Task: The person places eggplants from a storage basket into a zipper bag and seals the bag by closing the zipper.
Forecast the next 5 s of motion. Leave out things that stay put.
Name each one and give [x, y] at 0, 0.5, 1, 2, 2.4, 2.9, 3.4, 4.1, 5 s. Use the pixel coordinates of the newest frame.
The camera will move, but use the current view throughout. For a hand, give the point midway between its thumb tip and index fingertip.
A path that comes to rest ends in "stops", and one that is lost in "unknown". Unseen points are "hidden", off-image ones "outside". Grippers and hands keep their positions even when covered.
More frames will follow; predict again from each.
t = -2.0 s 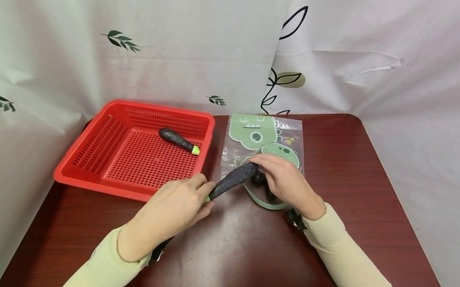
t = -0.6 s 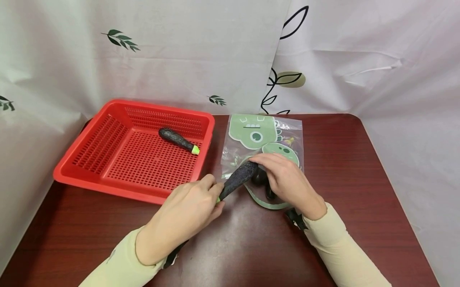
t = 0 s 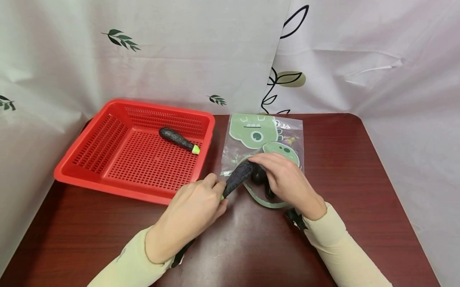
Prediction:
dark eggplant with green stem: [237, 179] [240, 175] [242, 174] [245, 172] [247, 170] [249, 170] [253, 169] [256, 167] [256, 165]
left hand: [218, 199] [224, 195] [227, 192] [233, 188] [236, 185] [242, 186] [243, 184] [247, 178] [248, 174]

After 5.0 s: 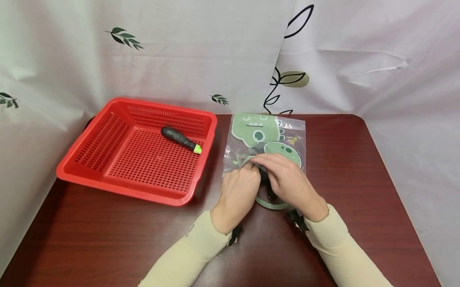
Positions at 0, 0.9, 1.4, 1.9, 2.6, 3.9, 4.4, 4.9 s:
left hand: [250, 174] [247, 178] [248, 179] [244, 170] [223, 157] [180, 130] [169, 130] [165, 133]

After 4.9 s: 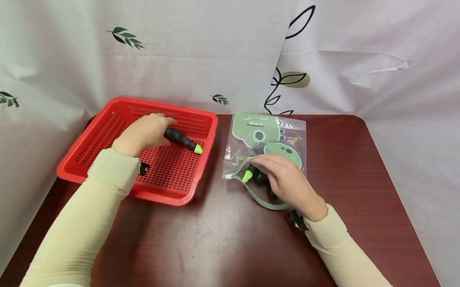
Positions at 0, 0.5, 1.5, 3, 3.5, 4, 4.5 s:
dark eggplant with green stem: [182, 140] [182, 139] [180, 142] [175, 140] [172, 139] [170, 136] [167, 132]
left hand: [166, 133] [164, 138] [164, 139] [155, 139] [153, 138] [149, 138] [144, 138]

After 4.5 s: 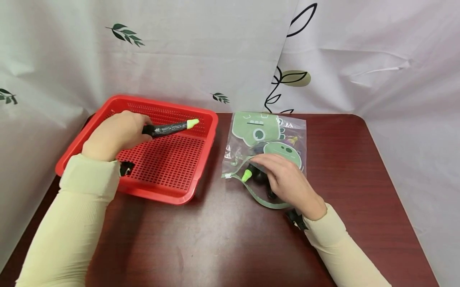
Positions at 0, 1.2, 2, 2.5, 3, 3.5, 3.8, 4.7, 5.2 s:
dark eggplant with green stem: [167, 130] [177, 128] [209, 151] [220, 163] [233, 173] [240, 181] [246, 183] [264, 187] [270, 191]
left hand: [144, 137] [153, 136] [182, 157] [193, 168] [206, 175] [218, 181] [225, 183] [242, 186] [248, 191]

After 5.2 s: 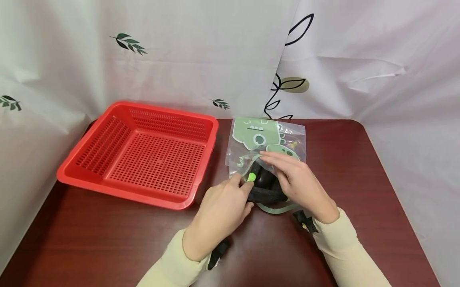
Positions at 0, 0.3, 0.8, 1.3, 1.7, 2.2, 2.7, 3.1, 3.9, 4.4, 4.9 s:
dark eggplant with green stem: [270, 195] [271, 195] [273, 194] [274, 194] [275, 194] [278, 196] [280, 193] [281, 190] hidden hidden hidden
left hand: [248, 195] [255, 194] [262, 196] [264, 197] [266, 200] [272, 203] [275, 200] [275, 198] [282, 198] [281, 193] [280, 195]

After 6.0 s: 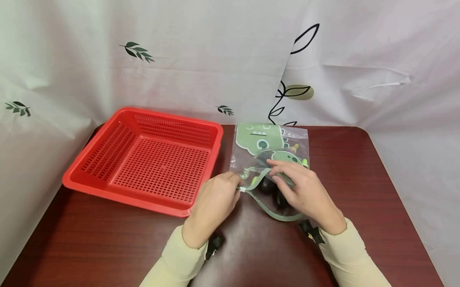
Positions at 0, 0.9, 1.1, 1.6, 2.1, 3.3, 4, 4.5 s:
right hand: [268, 179] [234, 192] [235, 192] [236, 193] [240, 193] [252, 195] [255, 195] [260, 195]

